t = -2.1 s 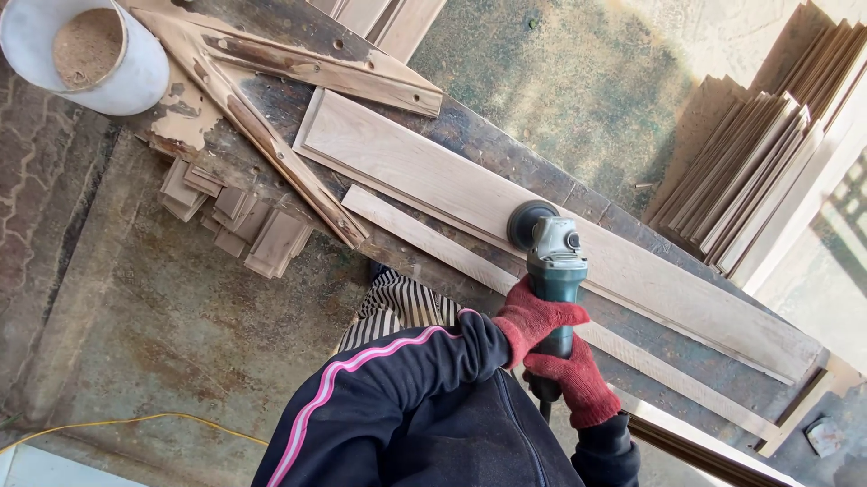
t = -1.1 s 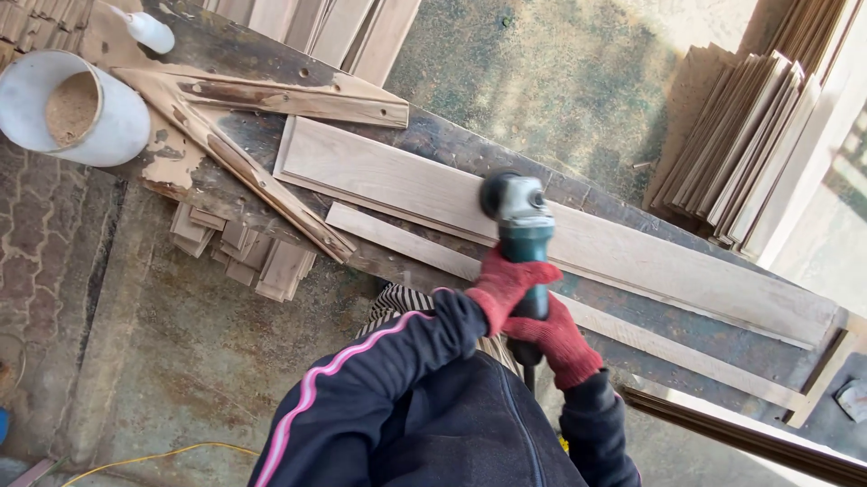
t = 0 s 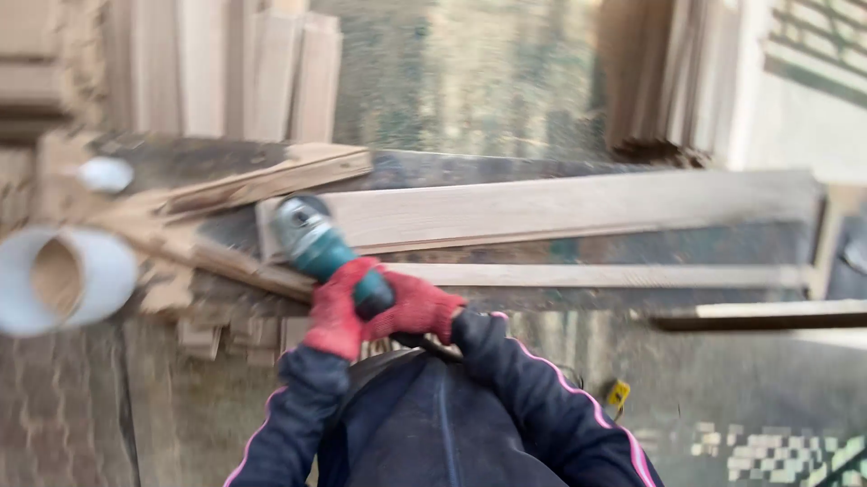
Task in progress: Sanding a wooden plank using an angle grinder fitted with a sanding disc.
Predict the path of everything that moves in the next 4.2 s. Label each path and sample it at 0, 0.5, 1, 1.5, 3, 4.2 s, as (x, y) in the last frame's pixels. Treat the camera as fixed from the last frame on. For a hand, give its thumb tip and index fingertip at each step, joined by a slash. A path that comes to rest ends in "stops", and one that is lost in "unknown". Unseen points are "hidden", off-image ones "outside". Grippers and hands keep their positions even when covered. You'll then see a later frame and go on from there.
teal angle grinder: (325, 253) (365, 280) (462, 263) (521, 250) (582, 265) (470, 240)
wide wooden plank: (542, 210) (507, 211) (529, 228) (520, 220) stops
left hand: (370, 254)/(361, 259) (409, 286)/(407, 253) (487, 294)/(475, 258) (552, 279)/(529, 256) (609, 297)/(585, 276) (506, 263)/(483, 246)
right hand: (362, 344)/(366, 302) (532, 191)/(555, 160) (556, 214)/(586, 183) (507, 338)/(521, 295) (564, 338)/(561, 317) (461, 322)/(476, 294)

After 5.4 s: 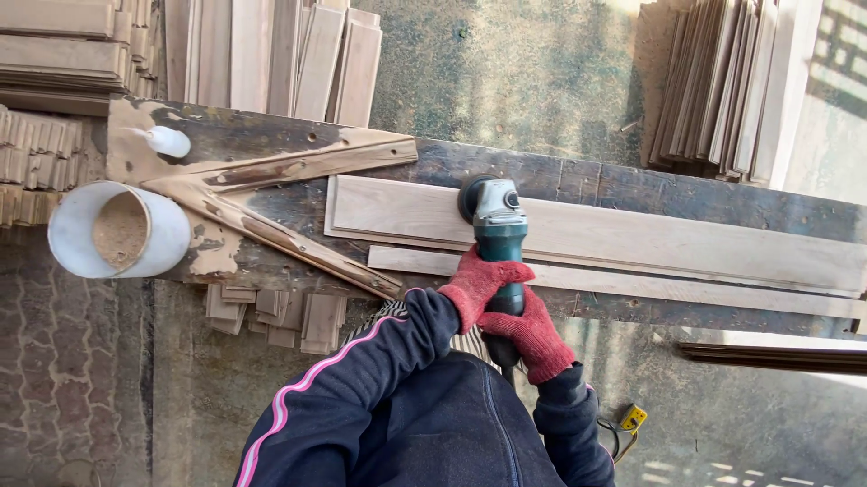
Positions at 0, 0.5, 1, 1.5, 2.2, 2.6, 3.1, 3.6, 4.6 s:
teal angle grinder: (500, 242) (466, 239) (562, 254) (402, 232) (635, 251) (674, 261) (579, 271) (635, 272) (560, 251)
left hand: (529, 273)/(506, 250) (496, 262)/(474, 246) (586, 287)/(561, 262) (441, 247)/(419, 242) (655, 283)/(628, 256) (698, 295)/(662, 269) (612, 304)/(581, 279) (662, 306)/(631, 277) (594, 278)/(565, 257)
right hand: (473, 325)/(490, 298) (452, 325)/(469, 290) (524, 327)/(540, 308) (403, 316)/(419, 274) (599, 316)/(613, 297) (630, 321)/(640, 305) (558, 343)/(569, 317) (601, 340)/(612, 320) (541, 332)/(552, 301)

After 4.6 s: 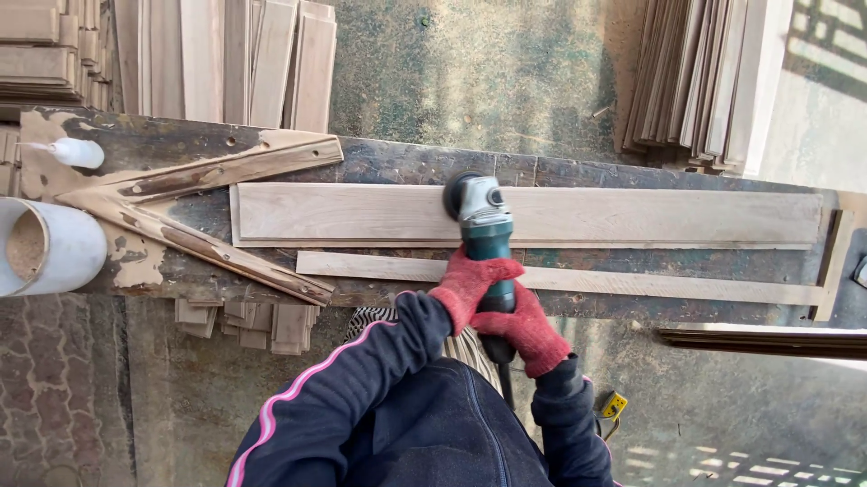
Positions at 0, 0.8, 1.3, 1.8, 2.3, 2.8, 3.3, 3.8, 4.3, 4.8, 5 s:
teal angle grinder: (486, 241) (535, 242) (377, 252) (372, 246) (581, 237) (477, 251) (351, 256) (515, 243) (519, 252) (374, 258) (327, 255)
left hand: (521, 268)/(497, 247) (570, 275)/(544, 250) (412, 269)/(396, 255) (409, 262)/(391, 249) (613, 268)/(584, 242) (508, 278)/(486, 256) (394, 272)/(380, 261) (546, 272)/(522, 247) (547, 281)/(525, 258) (412, 276)/(395, 262) (375, 264)/(356, 261)
right hand: (467, 328)/(482, 294) (506, 331)/(520, 303) (370, 343)/(387, 302) (367, 335)/(383, 292) (544, 315)/(557, 294) (460, 336)/(475, 307) (355, 346)/(368, 300) (489, 322)/(504, 301) (491, 328)/(503, 308) (361, 348)/(377, 308) (331, 341)/(346, 295)

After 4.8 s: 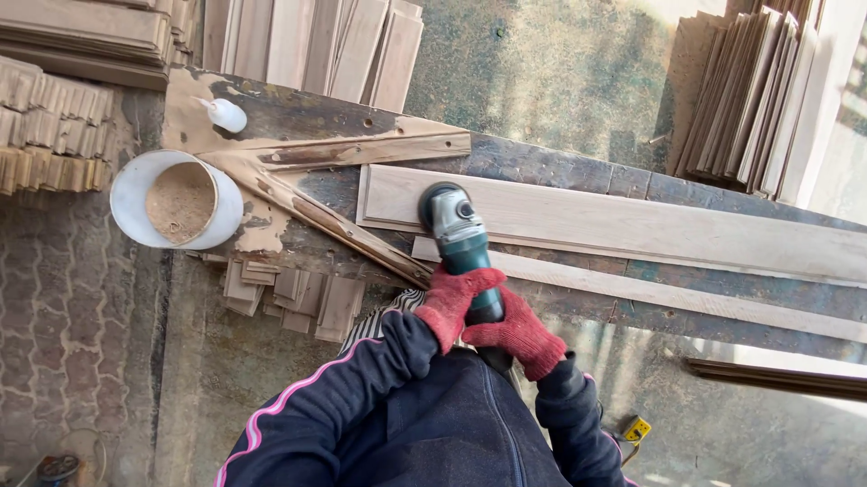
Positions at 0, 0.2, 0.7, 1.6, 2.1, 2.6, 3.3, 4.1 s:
teal angle grinder: (465, 252) (423, 242) (631, 321) outside outside outside outside outside
wide wooden plank: (623, 227) (623, 227) (623, 227) (747, 190) outside (805, 233) (652, 255) (648, 276)
left hand: (501, 275)/(475, 258) (468, 258)/(437, 252) (641, 378)/(629, 336) (695, 225)/(700, 166) outside unknown
right hand: (454, 341)/(465, 303) (431, 330)/(440, 286) (582, 366)/(600, 337) outside outside outside outside outside

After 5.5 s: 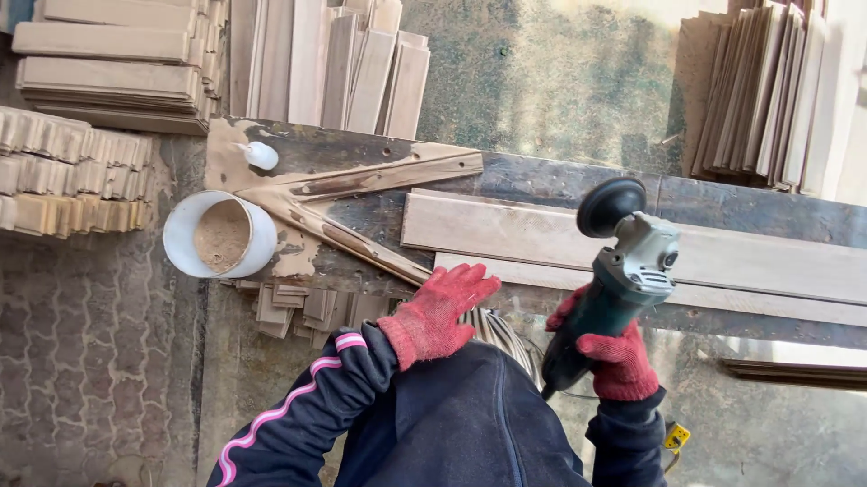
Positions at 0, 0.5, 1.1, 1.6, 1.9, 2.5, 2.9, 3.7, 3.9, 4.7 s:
teal angle grinder: (616, 291) (560, 270) (598, 283) (591, 297) (592, 301) (582, 277) (565, 265) (458, 252) (437, 252) (644, 256)
left hand: (468, 332)/(499, 281) (499, 372)/(518, 277) (521, 344)/(515, 249) (570, 358)/(594, 297) (614, 342)/(614, 323) (606, 309)/(598, 293) (584, 296)/(580, 279) (492, 270)/(484, 258) (470, 266)/(462, 253) (663, 282)/(644, 267)
right hand: (585, 352)/(579, 292) (521, 346)/(523, 281) (569, 344)/(565, 297) (566, 371)/(575, 299) (569, 371)/(572, 317) (562, 358)/(561, 336) (546, 345)/(547, 325) (447, 337)/(465, 314) (432, 333)/(450, 306) (604, 319)/(616, 311)

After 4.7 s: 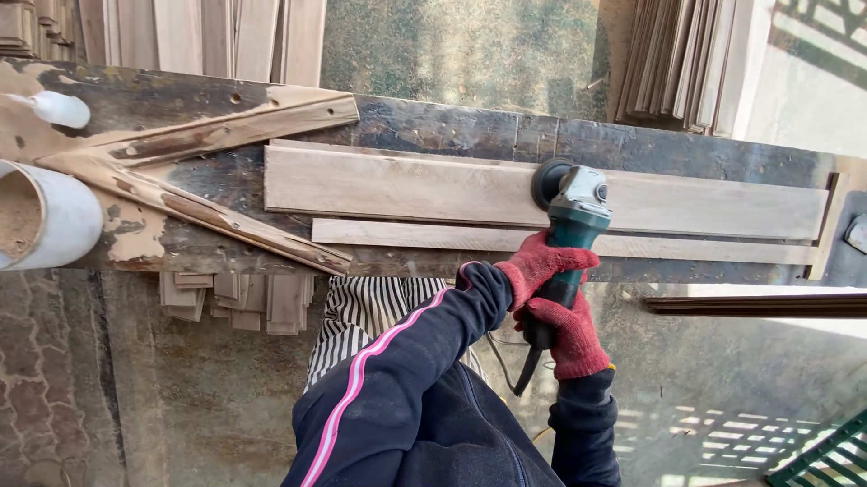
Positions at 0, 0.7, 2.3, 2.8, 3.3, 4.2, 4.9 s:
teal angle grinder: (572, 234) (475, 228) (251, 256) (384, 222) (480, 210) (440, 244) (399, 229)
wide wooden plank: (545, 193) (545, 193) (545, 193) (455, 178) (546, 186) (538, 204) (538, 204)
left hand: (589, 262)/(574, 245) (494, 274)/(504, 262) (285, 277)/(283, 239) (419, 231)/(399, 209) (520, 217)/(499, 199) (459, 275)/(459, 257) (420, 255)/(420, 237)
right hand: (526, 301)/(541, 292) (453, 312)/(469, 295) (571, 148)/(576, 147) (709, 100)/(722, 117) (750, 167)/(789, 170) (436, 334)/(445, 304) (391, 313)/(414, 290)

